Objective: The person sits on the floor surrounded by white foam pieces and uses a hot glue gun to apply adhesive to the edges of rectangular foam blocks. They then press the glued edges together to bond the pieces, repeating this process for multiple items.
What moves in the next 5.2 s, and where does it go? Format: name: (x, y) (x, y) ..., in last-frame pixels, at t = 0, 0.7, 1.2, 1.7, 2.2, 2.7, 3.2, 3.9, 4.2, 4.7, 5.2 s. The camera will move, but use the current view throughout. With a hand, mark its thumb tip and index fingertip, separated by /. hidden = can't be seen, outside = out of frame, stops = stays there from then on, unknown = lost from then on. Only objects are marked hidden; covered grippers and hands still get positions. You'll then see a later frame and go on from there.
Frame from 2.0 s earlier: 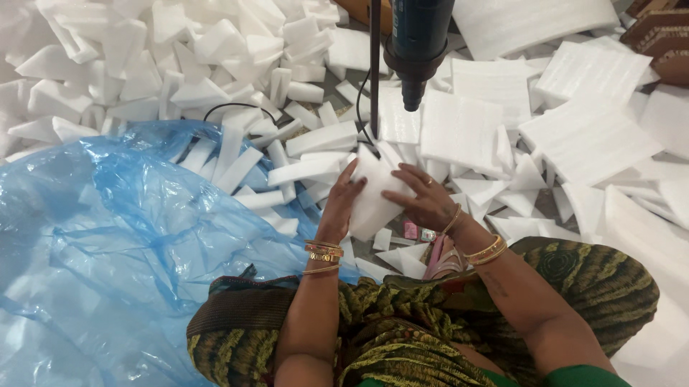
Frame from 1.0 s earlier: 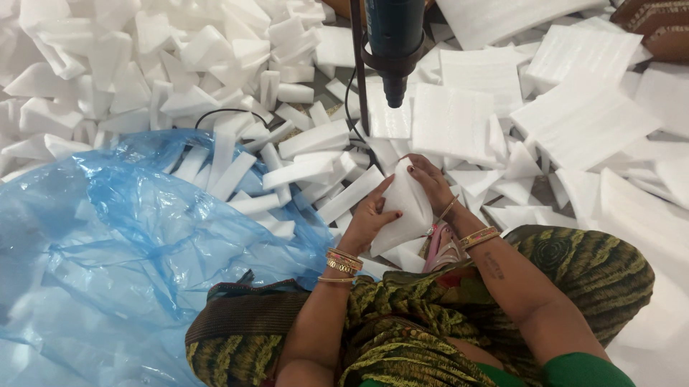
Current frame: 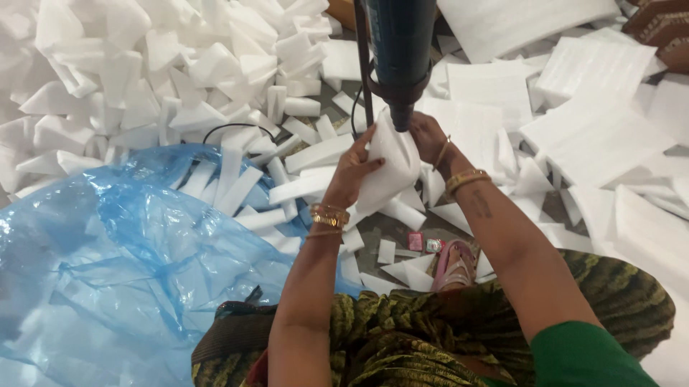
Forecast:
folded white foam corner piece: (388, 163) (414, 213) (424, 231) (419, 224) (412, 219) (415, 224) (423, 226) (426, 220) (397, 258) hidden hidden
left hand: (383, 164)/(377, 127) (411, 215)/(401, 181) (422, 235)/(410, 196) (420, 231)/(403, 187) (414, 222)/(393, 181) (419, 230)/(400, 187) (423, 235)/(411, 191) (416, 247)/(409, 203) (391, 262)/(397, 231) (250, 60)/(212, 39) (353, 218)/(342, 206)
right hand: (402, 120)/(391, 119) (413, 172)/(397, 169) (426, 185)/(406, 182) (437, 168)/(408, 167) (423, 179)/(403, 177) (422, 182)/(408, 179) (431, 174)/(411, 183) (423, 180)/(419, 182) (409, 196)/(412, 199) (414, 211)/(419, 209) (459, 202)/(474, 190)

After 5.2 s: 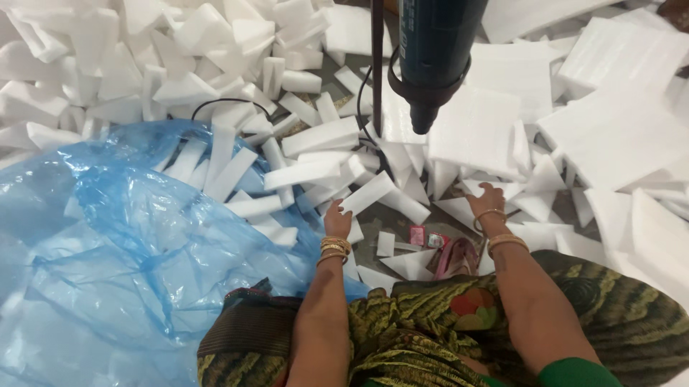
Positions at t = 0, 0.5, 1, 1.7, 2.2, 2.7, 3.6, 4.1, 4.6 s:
long white foam strip: (364, 196) (364, 196) (364, 196) (375, 227) (390, 180) (398, 200) (404, 220) (397, 217) (392, 219)
white foam triangle: (458, 210) (458, 210) (458, 210) (458, 210) (440, 186) (412, 195) (425, 187) stops
left hand: (352, 206)/(340, 193) (354, 214)/(335, 195) (365, 213)/(347, 189) (376, 247)/(372, 222) (389, 198)/(382, 192) (378, 185)/(376, 166) (405, 197)/(393, 168) (402, 192)/(388, 166) (389, 189)/(386, 168)
right hand: (464, 193)/(479, 181) (464, 214)/(482, 189) (469, 218)/(468, 196) (470, 223)/(472, 197) (449, 206)/(452, 194) (434, 200)/(426, 186) (434, 190)/(430, 164) (440, 196)/(435, 180) (440, 195)/(435, 182)

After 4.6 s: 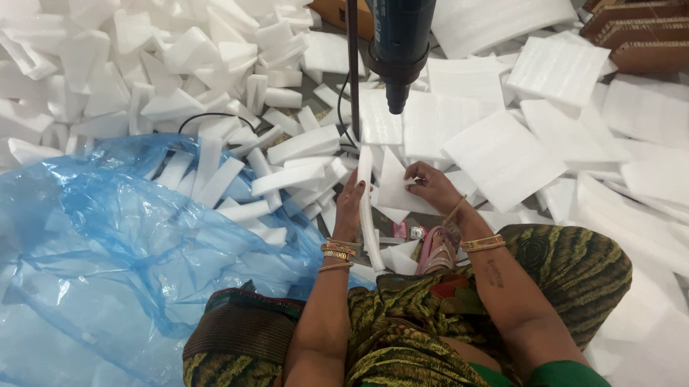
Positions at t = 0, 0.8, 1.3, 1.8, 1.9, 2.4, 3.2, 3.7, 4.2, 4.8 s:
long white foam strip: (366, 204) (371, 208) (378, 204) (394, 169) (395, 171) (390, 210) (377, 213) (341, 191) (336, 175) (343, 174)
white foam triangle: (396, 185) (391, 186) (393, 181) (404, 140) (409, 140) (411, 180) (396, 183) (365, 201) (372, 194) (379, 192)
left hand: (363, 184)/(360, 167) (372, 188)/(366, 167) (366, 178)/(371, 161) (375, 123)/(384, 120) (382, 126)/(380, 109) (377, 177)/(379, 153) (368, 183)/(368, 165) (340, 183)/(332, 171) (346, 178)/(323, 170) (353, 177)/(333, 169)
right hand: (410, 189)/(405, 178) (399, 189)/(394, 164) (401, 184)/(394, 162) (412, 135)/(402, 120) (415, 135)/(404, 118) (418, 178)/(407, 154) (404, 190)/(400, 163) (394, 208)/(392, 193) (399, 284)/(393, 273) (404, 267)/(405, 265)

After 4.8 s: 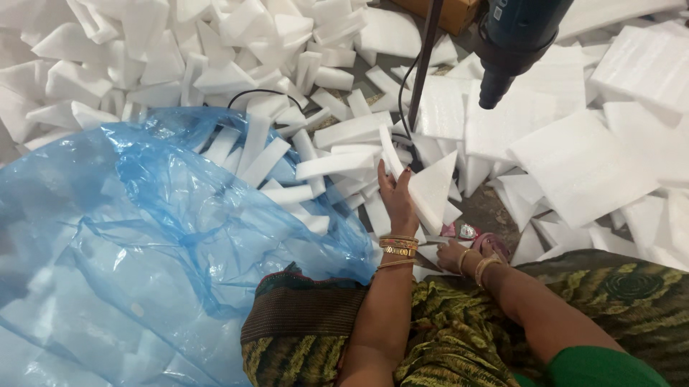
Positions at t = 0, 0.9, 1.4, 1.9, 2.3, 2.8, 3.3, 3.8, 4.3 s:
long white foam strip: (395, 167) (372, 181) (422, 217) (433, 211) (441, 215) (443, 212) (440, 174) (443, 198) (438, 220)
white foam triangle: (433, 189) (402, 209) (438, 240) (449, 242) (455, 241) (461, 236) (459, 193) (468, 216) (461, 236)
white foam triangle: hidden (459, 173) (442, 190) (462, 201) (462, 202) (464, 194) (467, 154) (468, 169) (459, 189)
left hand: (407, 171)/(384, 160) (388, 187)/(365, 167) (425, 202)/(418, 181) (436, 205)/(429, 190) (441, 206)/(438, 181) (445, 194)/(442, 174) (436, 131)/(437, 124) (437, 173)/(440, 142) (428, 200)/(431, 166)
right hand: (444, 267)/(444, 265) (472, 194)/(476, 173) (467, 206)/(461, 196) (471, 207)/(470, 184) (471, 206)/(470, 183) (473, 196)/(469, 175) (476, 135)/(465, 121) (481, 166)/(473, 138) (469, 192)/(464, 157)

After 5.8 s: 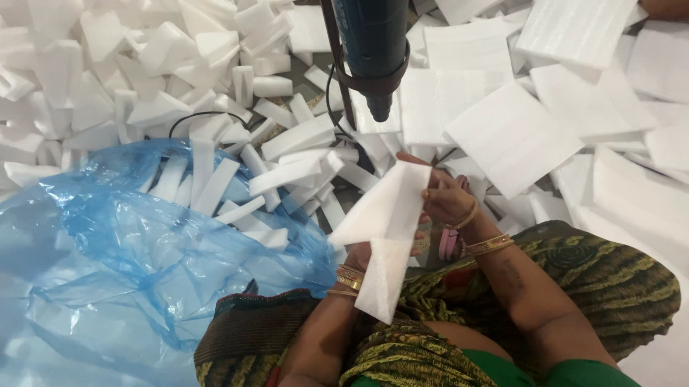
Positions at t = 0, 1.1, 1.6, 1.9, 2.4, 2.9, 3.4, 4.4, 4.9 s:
long white foam strip: (396, 231) (417, 219) (422, 218) (411, 195) (385, 154) (418, 215) (427, 225) (380, 213) (394, 207)
white foam triangle: (376, 282) (399, 222) (400, 220) (388, 196) (361, 154) (394, 215) (405, 223) hidden hidden
white foam triangle: (371, 215) hidden hidden hidden hidden hidden hidden (368, 201) (366, 204)
left hand: (392, 213)/(416, 202) (394, 213)/(384, 182) (394, 213)/(386, 181) (380, 189)/(373, 157) (352, 136)/(346, 105) (390, 201)/(385, 171) (402, 215)/(398, 182) (346, 194)/(338, 171) (358, 203)/(344, 171)
right hand: (422, 191)/(399, 158) (408, 176)/(397, 168) (407, 171)/(395, 166) (398, 145)/(381, 141) (374, 99)/(363, 101) (400, 168)/(384, 154) (412, 169)/(391, 160) (387, 210)/(382, 184) (406, 189)/(397, 159)

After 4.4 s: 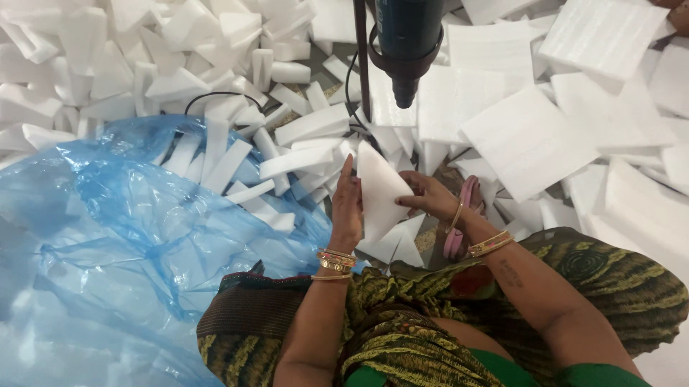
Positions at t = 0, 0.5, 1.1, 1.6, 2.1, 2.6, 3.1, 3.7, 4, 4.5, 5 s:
long white foam strip: (390, 204) (404, 199) (423, 216) (424, 217) (423, 210) (403, 141) (424, 209) (430, 227) (427, 222) (425, 220) (422, 221)
white foam triangle: (379, 191) (377, 194) (402, 212) (403, 213) (401, 206) (380, 142) (404, 205) (410, 224) (406, 216) stops
left hand: (359, 182)/(351, 159) (370, 192)/(357, 160) (403, 210)/(390, 175) (404, 212)/(393, 175) (400, 202)/(389, 167) (372, 128)/(369, 93) (400, 193)/(392, 157) (410, 213)/(406, 177) (406, 208)/(407, 172) (404, 204)/(405, 168) (401, 204)/(400, 172)
right hand: (398, 201)/(394, 177) (419, 181)/(412, 152) (414, 178)/(406, 165) (414, 177)/(406, 166) (414, 164)/(401, 156) (396, 100)/(388, 92) (411, 163)/(393, 147) (418, 174)/(400, 160) (434, 153)/(403, 161) (431, 154)/(413, 162) (431, 151)/(421, 165)

